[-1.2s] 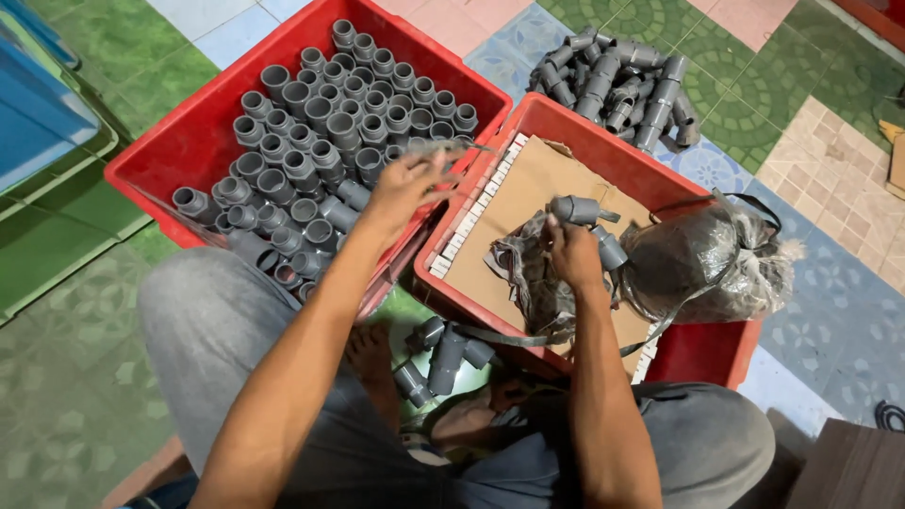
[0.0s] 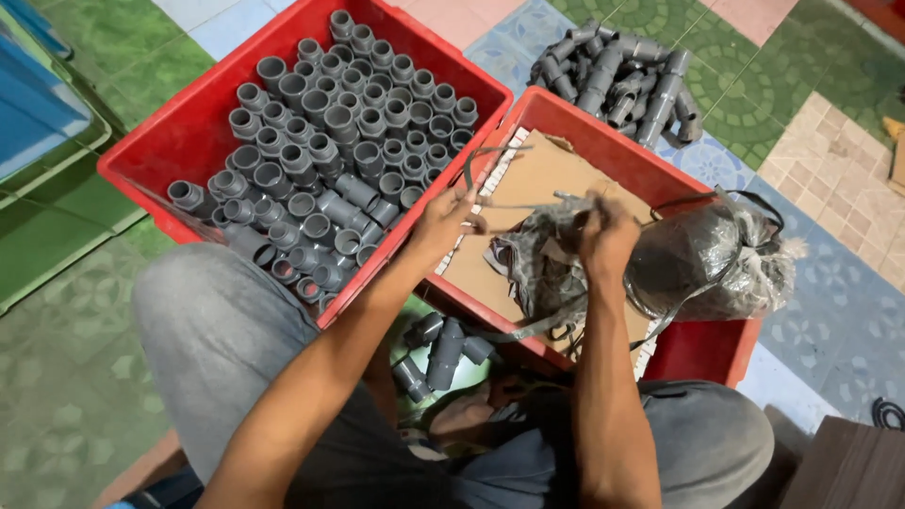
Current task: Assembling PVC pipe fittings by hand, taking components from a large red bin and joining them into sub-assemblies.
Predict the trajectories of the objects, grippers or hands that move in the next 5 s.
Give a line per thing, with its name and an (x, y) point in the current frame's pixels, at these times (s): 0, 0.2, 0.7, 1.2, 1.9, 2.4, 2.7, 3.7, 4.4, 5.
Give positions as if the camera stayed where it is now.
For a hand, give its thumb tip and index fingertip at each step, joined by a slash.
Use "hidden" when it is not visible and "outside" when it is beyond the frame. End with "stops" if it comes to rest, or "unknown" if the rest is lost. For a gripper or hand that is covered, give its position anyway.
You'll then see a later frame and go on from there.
long gray plastic strap: (506, 206) (506, 217) (478, 210) (507, 200) (476, 147) (485, 197) (464, 193) (504, 211) (494, 191) (493, 195)
gray PVC threaded adapter: hidden hidden hidden hidden hidden hidden (374, 162) (397, 183) (432, 208) (449, 222)
gray PVC threaded adapter: (573, 212) (583, 218) (554, 225) stops
left hand: (475, 188)/(483, 196) (469, 194)/(470, 202) (456, 172)/(459, 175) (514, 189)/(511, 184) (458, 159)/(459, 152) (385, 164)/(352, 152) (375, 171)/(359, 171) (402, 202)/(388, 169) (432, 228)/(434, 190) (443, 244)/(445, 210)
right hand: (595, 209)/(591, 194) (574, 227)/(567, 218) (519, 263)/(521, 265) (534, 251)/(529, 201) (445, 175)/(455, 145) (388, 157)/(386, 150) (379, 150)/(379, 148) (417, 190)/(431, 181) (510, 201)/(512, 191) (509, 205)/(505, 203)

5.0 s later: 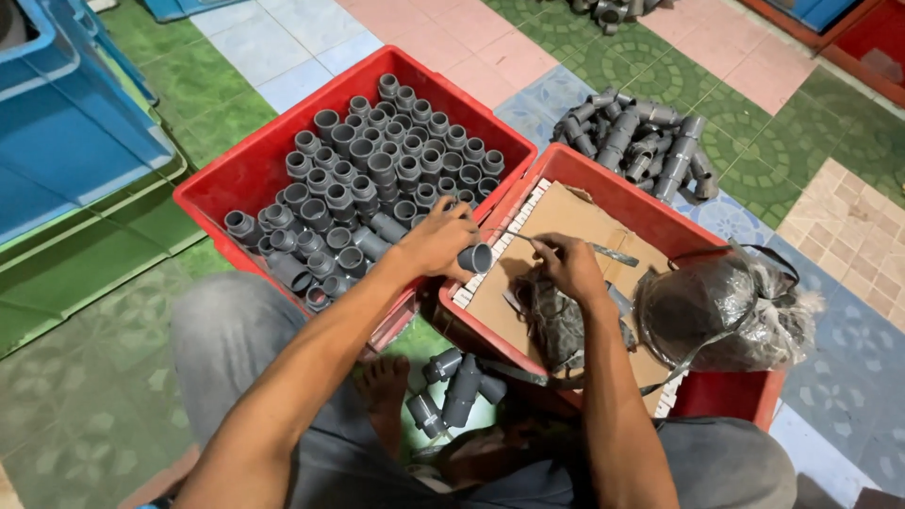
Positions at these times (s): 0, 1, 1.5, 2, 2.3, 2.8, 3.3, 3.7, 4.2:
long gray plastic strap: (516, 235) (530, 242) (513, 255) (536, 260) (469, 237) (502, 215) (550, 141) (548, 166) (486, 235)
gray PVC threaded adapter: (474, 259) (470, 245) (486, 261) (498, 252) (502, 249) (512, 286) (518, 269) (536, 256) (508, 264)
left hand: (467, 279)/(471, 248) (470, 271)/(465, 234) (483, 286)/(483, 243) (467, 273)/(479, 225) (462, 255)/(472, 231) (499, 178)/(503, 178) (462, 137)/(470, 155) (474, 204)/(474, 210) (461, 244)/(455, 228)
right hand: (531, 245)/(527, 242) (563, 249)/(556, 240) (507, 269)/(517, 248) (506, 259)/(515, 262) (520, 248)/(520, 262) (537, 285)/(528, 255) (566, 213)/(558, 219) (606, 212)/(601, 216) (544, 305)/(555, 289)

